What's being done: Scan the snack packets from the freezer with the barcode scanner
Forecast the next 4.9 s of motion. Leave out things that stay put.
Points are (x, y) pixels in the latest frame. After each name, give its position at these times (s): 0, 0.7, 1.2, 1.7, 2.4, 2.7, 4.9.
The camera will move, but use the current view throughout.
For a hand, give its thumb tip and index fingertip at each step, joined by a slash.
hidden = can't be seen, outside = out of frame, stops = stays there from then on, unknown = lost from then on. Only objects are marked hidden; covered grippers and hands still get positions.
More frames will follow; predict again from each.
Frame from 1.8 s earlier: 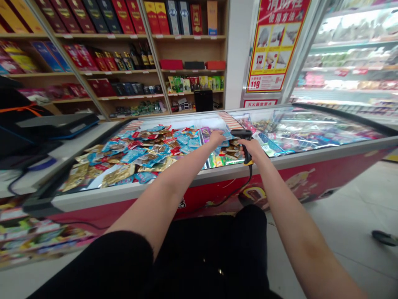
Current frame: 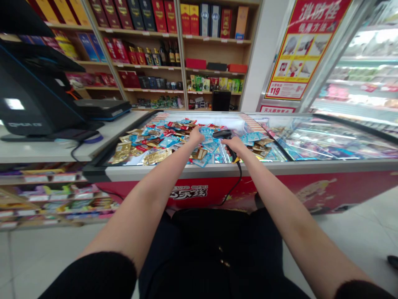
black and yellow barcode scanner: (226, 138) (225, 137) (228, 137) (258, 139) (272, 140) (258, 140) (227, 137)
light blue snack packet: (207, 133) (206, 130) (208, 131) (235, 133) (252, 134) hidden hidden
left hand: (202, 139)/(202, 127) (201, 136)/(200, 123) (203, 136)/(203, 122) (235, 139)/(231, 129) (250, 138)/(249, 129) (235, 140)/(234, 132) unknown
right hand: (221, 144)/(224, 143) (217, 143)/(223, 142) (221, 143)/(225, 142) (250, 141)/(255, 143) (264, 142)/(268, 144) (250, 142)/(254, 144) (220, 142)/(225, 143)

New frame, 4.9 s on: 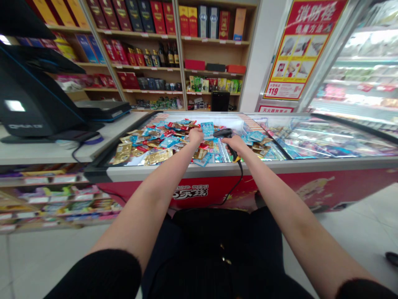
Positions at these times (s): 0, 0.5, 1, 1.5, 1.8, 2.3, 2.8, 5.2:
black and yellow barcode scanner: (226, 137) (242, 138) (257, 138) (275, 139) (268, 138) (253, 133) (238, 136) (235, 138)
light blue snack packet: hidden (212, 130) (239, 130) (254, 135) hidden hidden hidden hidden
small red snack packet: hidden hidden hidden hidden hidden (221, 128) (225, 138) (217, 140)

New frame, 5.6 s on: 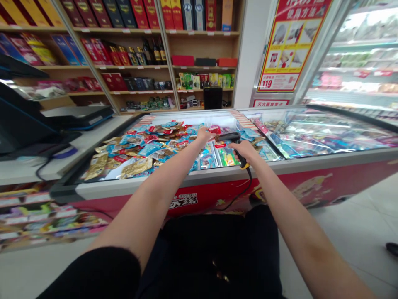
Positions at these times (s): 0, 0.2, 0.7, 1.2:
black and yellow barcode scanner: (234, 141) (247, 139) (262, 136) (268, 137)
small red snack packet: (220, 145) (220, 145) (248, 140) hidden
red snack packet: (215, 130) (226, 131) hidden hidden
left hand: (218, 136)/(213, 131) (231, 135)/(226, 130) (254, 148)/(247, 135) (257, 138)/(251, 131)
right hand: (228, 146)/(233, 149) (240, 143)/(244, 146) (253, 139)/(259, 142) (257, 140)/(263, 142)

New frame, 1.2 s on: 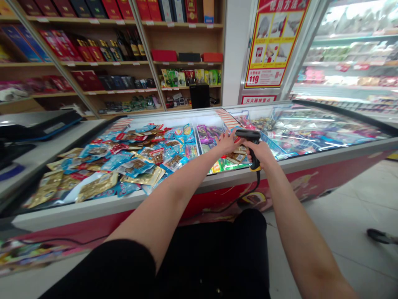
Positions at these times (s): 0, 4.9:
black and yellow barcode scanner: (251, 141) (204, 151)
right hand: (240, 144)/(246, 146) (199, 159)/(204, 159)

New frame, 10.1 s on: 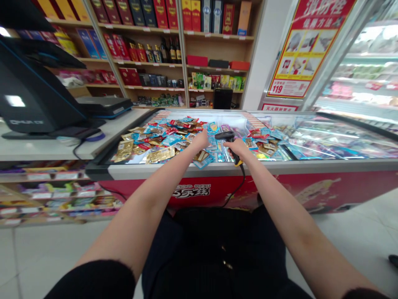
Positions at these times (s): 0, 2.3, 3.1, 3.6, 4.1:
black and yellow barcode scanner: (228, 140) (281, 141) (260, 142) (236, 138) (229, 137)
blue and brown snack packet: hidden hidden hidden (211, 134) (204, 128)
right hand: (221, 145)/(227, 146) (271, 144)/(277, 146) (253, 145)/(257, 147) (229, 144)/(234, 144) (223, 143)/(228, 143)

